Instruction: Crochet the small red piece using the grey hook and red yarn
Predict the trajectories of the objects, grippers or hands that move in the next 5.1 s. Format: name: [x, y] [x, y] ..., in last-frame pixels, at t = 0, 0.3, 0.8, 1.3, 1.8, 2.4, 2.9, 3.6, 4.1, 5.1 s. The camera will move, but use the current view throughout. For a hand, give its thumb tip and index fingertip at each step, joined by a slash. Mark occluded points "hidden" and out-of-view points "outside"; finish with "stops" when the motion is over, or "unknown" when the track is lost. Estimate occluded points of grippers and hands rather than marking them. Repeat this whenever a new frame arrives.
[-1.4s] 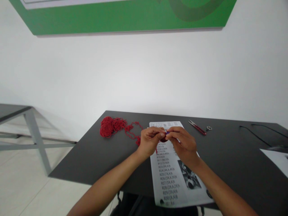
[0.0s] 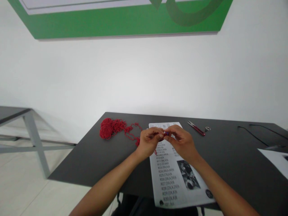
small red crochet piece: [162, 137] [161, 136] [158, 134] [158, 134] [158, 134] [159, 136] [160, 137] [161, 137] [163, 139] [164, 142]
grey crochet hook: hidden hidden hidden hidden [173, 124] [183, 125] [182, 126] [183, 135] [183, 143] [183, 140]
left hand: [166, 135]/[164, 136] [165, 135]/[164, 137] [157, 127]/[156, 127] [158, 126]/[156, 126] [158, 126]/[155, 126] [159, 127]/[159, 127] [160, 127]/[159, 127] [161, 128]/[160, 128] [165, 131]/[163, 130] [152, 123]/[162, 126]
right hand: [164, 136]/[165, 133] [164, 134]/[167, 135] [171, 135]/[174, 133] [174, 137]/[173, 138] [172, 129]/[168, 124] [187, 122]/[184, 124] [187, 123]/[183, 125] [168, 131]/[167, 131] [165, 135]/[164, 134] [166, 136]/[168, 135]

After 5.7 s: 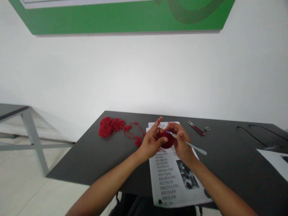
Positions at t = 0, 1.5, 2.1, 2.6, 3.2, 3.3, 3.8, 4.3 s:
small red crochet piece: [167, 140] [167, 142] [166, 141] [165, 141] [164, 141] [164, 141] [162, 138] [157, 131]
grey crochet hook: [188, 144] [189, 131] [197, 133] [196, 137] [189, 148] [181, 156] [188, 142] [186, 144]
left hand: [169, 139]/[161, 117] [169, 139]/[163, 119] [169, 139]/[163, 120] [167, 139]/[163, 120] [166, 137]/[162, 120] [166, 136]/[161, 119] [163, 132]/[159, 116] [158, 127]/[157, 117]
right hand: [180, 133]/[168, 127] [174, 132]/[173, 131] [181, 132]/[176, 133] [177, 135]/[174, 135] [168, 140]/[166, 139] [166, 141]/[163, 139] [171, 138]/[167, 135] [169, 134]/[164, 130]

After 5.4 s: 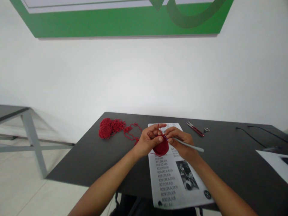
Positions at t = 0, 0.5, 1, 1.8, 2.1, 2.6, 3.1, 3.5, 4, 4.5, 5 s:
small red crochet piece: [161, 146] [158, 146] [153, 144] [164, 146] [164, 146] [162, 142] [164, 141] [162, 137] [157, 133] [163, 138] [161, 143]
grey crochet hook: [184, 143] [187, 142] [185, 141] [185, 129] [190, 129] [182, 145] [178, 155] [185, 140] [180, 143] [181, 142] [183, 141]
left hand: [164, 139]/[165, 125] [161, 138]/[164, 126] [155, 135]/[160, 130] [170, 144]/[168, 129] [170, 143]/[168, 130] [167, 138]/[166, 129] [166, 134]/[166, 128] [163, 131]/[162, 122] [158, 128]/[159, 119] [165, 135]/[164, 123] [164, 135]/[166, 125]
right hand: [167, 140]/[167, 140] [171, 140]/[171, 140] [173, 138]/[171, 140] [174, 129]/[171, 132] [177, 129]/[173, 133] [166, 140]/[164, 141] [165, 139]/[161, 135] [168, 135]/[165, 134] [167, 135]/[164, 133] unknown

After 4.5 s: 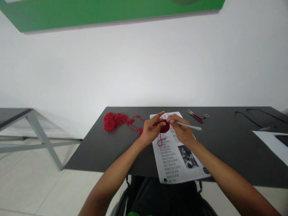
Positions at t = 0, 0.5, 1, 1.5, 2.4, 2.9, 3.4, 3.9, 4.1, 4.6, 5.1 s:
small red crochet piece: [164, 127] [162, 131] [161, 132] [156, 132] [165, 129] [166, 131] [165, 130] [166, 130] [167, 127] [163, 126] [159, 122]
grey crochet hook: [181, 128] [183, 127] [186, 126] [185, 126] [186, 119] [190, 119] [191, 123] [184, 135] [179, 140] [187, 131] [185, 125]
left hand: [166, 123]/[164, 112] [165, 123]/[166, 114] [164, 128]/[165, 112] [157, 126]/[165, 117] [169, 127]/[168, 116] [170, 128]/[167, 114] [170, 127]/[166, 113] [169, 125]/[166, 113] [167, 122]/[168, 114] [164, 122]/[161, 109] [160, 116]/[160, 112]

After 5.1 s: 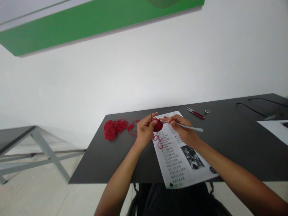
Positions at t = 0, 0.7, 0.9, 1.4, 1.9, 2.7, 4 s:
small red crochet piece: [158, 125] [163, 128] [163, 131] [162, 136] [158, 134] [163, 132] [166, 134]
grey crochet hook: [184, 126] [185, 125] [178, 141] [185, 130] [185, 129] [183, 124] [191, 126]
left hand: [157, 119]/[158, 114] [163, 125]/[162, 118] [163, 124]/[162, 116] [162, 127]/[164, 120] [158, 127]/[161, 120] [164, 129]/[164, 121] [169, 129]/[167, 121]
right hand: [169, 123]/[167, 123] [170, 124]/[166, 124] [166, 129]/[162, 126] [168, 130]/[167, 129] [172, 129]/[169, 129] [173, 122]/[171, 124] [171, 127]/[170, 128]

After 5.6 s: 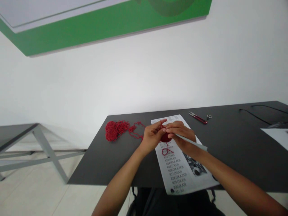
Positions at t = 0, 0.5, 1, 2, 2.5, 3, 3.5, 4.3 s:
small red crochet piece: [166, 136] [161, 129] [159, 128] [159, 127] [162, 131] [167, 135] [164, 138] [161, 141]
grey crochet hook: [188, 140] [183, 139] [184, 136] [180, 144] [185, 127] [184, 138] [187, 136] [188, 133]
left hand: [169, 129]/[167, 120] [159, 125]/[162, 121] [157, 124]/[162, 123] [158, 124]/[161, 123] [160, 126]/[163, 123] [167, 129]/[166, 119] [164, 129]/[164, 117] [163, 134]/[165, 119]
right hand: [169, 135]/[166, 133] [166, 133]/[164, 131] [168, 129]/[165, 128] [165, 132]/[162, 128] [174, 123]/[172, 128] [168, 129]/[165, 128] [171, 132]/[166, 133] [174, 133]/[172, 134]

